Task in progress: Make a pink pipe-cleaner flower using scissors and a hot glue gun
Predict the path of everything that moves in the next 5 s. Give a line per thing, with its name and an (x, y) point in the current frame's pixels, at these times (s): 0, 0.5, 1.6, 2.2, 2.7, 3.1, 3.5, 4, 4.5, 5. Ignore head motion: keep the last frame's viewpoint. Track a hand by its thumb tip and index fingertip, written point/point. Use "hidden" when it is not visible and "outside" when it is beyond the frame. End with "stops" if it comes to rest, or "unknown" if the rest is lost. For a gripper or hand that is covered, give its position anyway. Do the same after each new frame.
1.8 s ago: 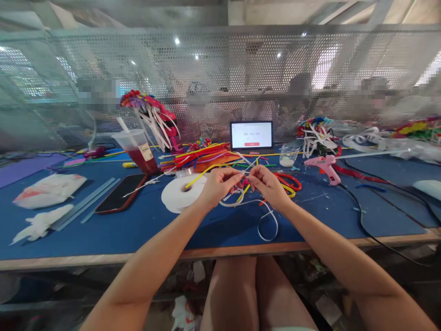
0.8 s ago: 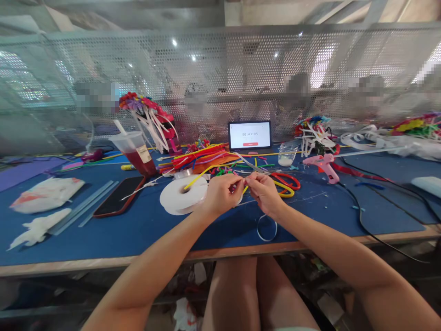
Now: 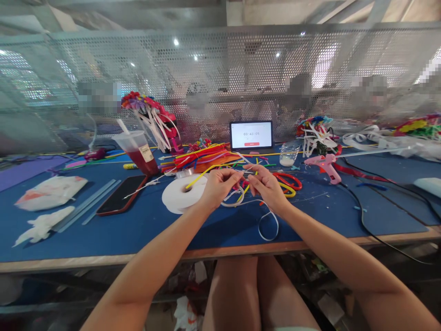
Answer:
pink pipe-cleaner piece with white-wrapped stem: (245, 175) (239, 174) (246, 176) (246, 177) (246, 178) (246, 177) (246, 176) (244, 173) (245, 173) (248, 183)
left hand: (245, 173)/(244, 183) (239, 173)/(240, 179) (244, 179)/(245, 186) (245, 180)/(247, 186) (247, 181)/(248, 189) (244, 180)/(245, 183) (243, 180)/(246, 178) (240, 176)/(244, 175) (243, 178)/(245, 178) (248, 186)/(250, 188)
right hand: (249, 176)/(246, 172) (249, 186)/(245, 185) (248, 175)/(250, 180) (247, 176)/(247, 176) (247, 177)/(248, 177) (247, 175)/(248, 180) (247, 174)/(247, 180) (245, 176)/(246, 178) (246, 175)/(247, 179) (252, 178)/(251, 180)

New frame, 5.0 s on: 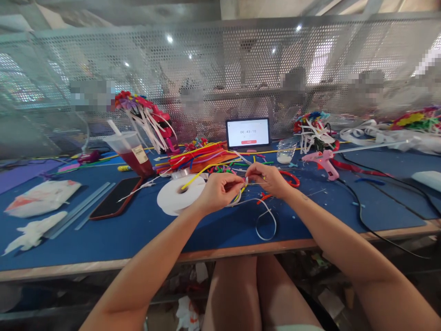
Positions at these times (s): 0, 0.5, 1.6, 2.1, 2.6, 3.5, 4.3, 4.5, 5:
pink pipe-cleaner piece with white-wrapped stem: (245, 182) (245, 186) (239, 179) (242, 182) (235, 179) (245, 187) (241, 183) stops
left hand: (244, 186)/(247, 188) (243, 191)/(246, 195) (238, 178)/(242, 179) (242, 178)/(239, 182) (238, 174)/(234, 177) (247, 190)/(244, 193) (244, 182)/(240, 184) stops
right hand: (249, 177)/(247, 179) (255, 179)/(247, 184) (253, 193)/(244, 192) (253, 193)/(242, 192) (252, 176)/(250, 181) (249, 179)/(255, 184) (252, 194)/(250, 201) (251, 193)/(250, 200) (251, 191)/(250, 196)

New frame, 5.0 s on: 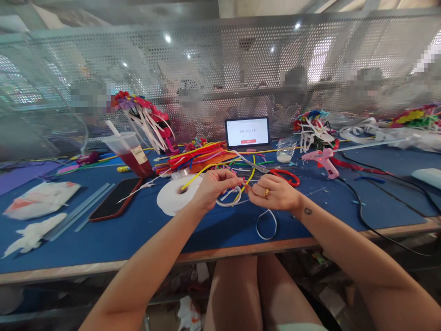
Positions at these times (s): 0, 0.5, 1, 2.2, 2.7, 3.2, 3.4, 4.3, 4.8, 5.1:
pink pipe-cleaner piece with white-wrapped stem: (242, 183) (241, 181) (235, 175) (244, 180) (239, 180) (238, 179) stops
left hand: (243, 180)/(237, 184) (243, 180)/(239, 180) (232, 170)/(230, 171) (245, 182)/(240, 185) (239, 177)/(236, 179) (239, 177)/(236, 180) (239, 177)/(238, 181) (236, 181)/(239, 181) (235, 177)/(237, 178) (236, 177)/(238, 179)
right hand: (251, 191)/(249, 195) (250, 189)/(248, 190) (254, 173)/(246, 184) (259, 178)/(254, 180) (256, 193)/(243, 197) (258, 189)/(245, 187) (257, 189)/(245, 187) (256, 189)/(244, 188) (250, 191)/(244, 184) (252, 167)/(245, 189)

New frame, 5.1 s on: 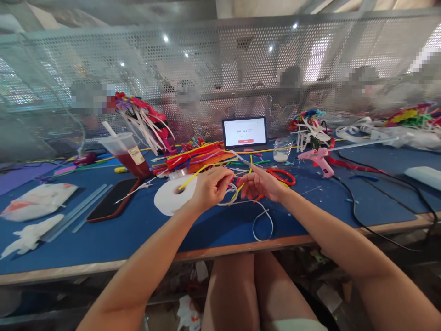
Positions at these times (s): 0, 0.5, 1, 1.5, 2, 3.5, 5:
pink pipe-cleaner piece with white-wrapped stem: (234, 177) (240, 182) (241, 185) (239, 186) (240, 189) (242, 187) (242, 184)
left hand: (232, 177)/(234, 179) (237, 185)/(239, 188) (237, 189)/(240, 193) (239, 187)/(240, 191) (243, 189)/(240, 193) (240, 189)/(242, 191) (241, 184)/(242, 186)
right hand: (248, 167)/(242, 189) (247, 174)/(245, 185) (253, 179)/(246, 182) (253, 194)/(246, 196) (253, 194)/(247, 199) (253, 178)/(250, 183) (258, 193)/(248, 191)

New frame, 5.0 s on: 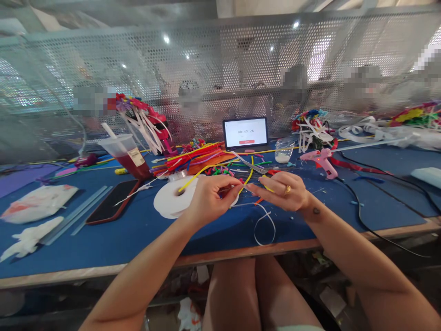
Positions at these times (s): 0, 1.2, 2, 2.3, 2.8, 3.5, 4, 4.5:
pink pipe-cleaner piece with white-wrapped stem: (243, 187) (247, 193) (244, 187) (244, 187) (246, 193) (248, 189) (247, 191) (248, 197)
left hand: (242, 187)/(243, 189) (245, 196)/(247, 199) (243, 192)/(246, 195) (243, 191)/(245, 193) (246, 194)/(243, 197) (250, 190)/(245, 195) (242, 196)/(246, 195) (242, 200)/(246, 203)
right hand: (260, 196)/(250, 194) (262, 193)/(256, 198) (254, 181)/(253, 179) (257, 188)/(253, 192) (254, 202)/(254, 205) (256, 193)/(252, 197) (251, 178)/(249, 198) (252, 190)/(253, 195)

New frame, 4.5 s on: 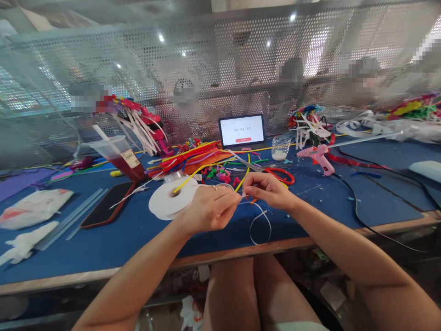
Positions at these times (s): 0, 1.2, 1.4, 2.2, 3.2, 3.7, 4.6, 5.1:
pink pipe-cleaner piece with white-wrapped stem: (242, 197) (242, 200) (242, 200) (240, 197) (244, 183) (232, 194) stops
left hand: (235, 200)/(239, 203) (236, 203)/(240, 208) (238, 202)/(240, 207) (239, 201)/(238, 207) (233, 191)/(243, 187) (242, 192)/(239, 202) stops
right hand: (245, 190)/(247, 195) (247, 192)/(250, 198) (252, 197)/(250, 204) (246, 198)/(255, 204) (253, 185)/(248, 185) (246, 189)/(242, 191) (246, 186)/(244, 192) (251, 178)/(243, 189)

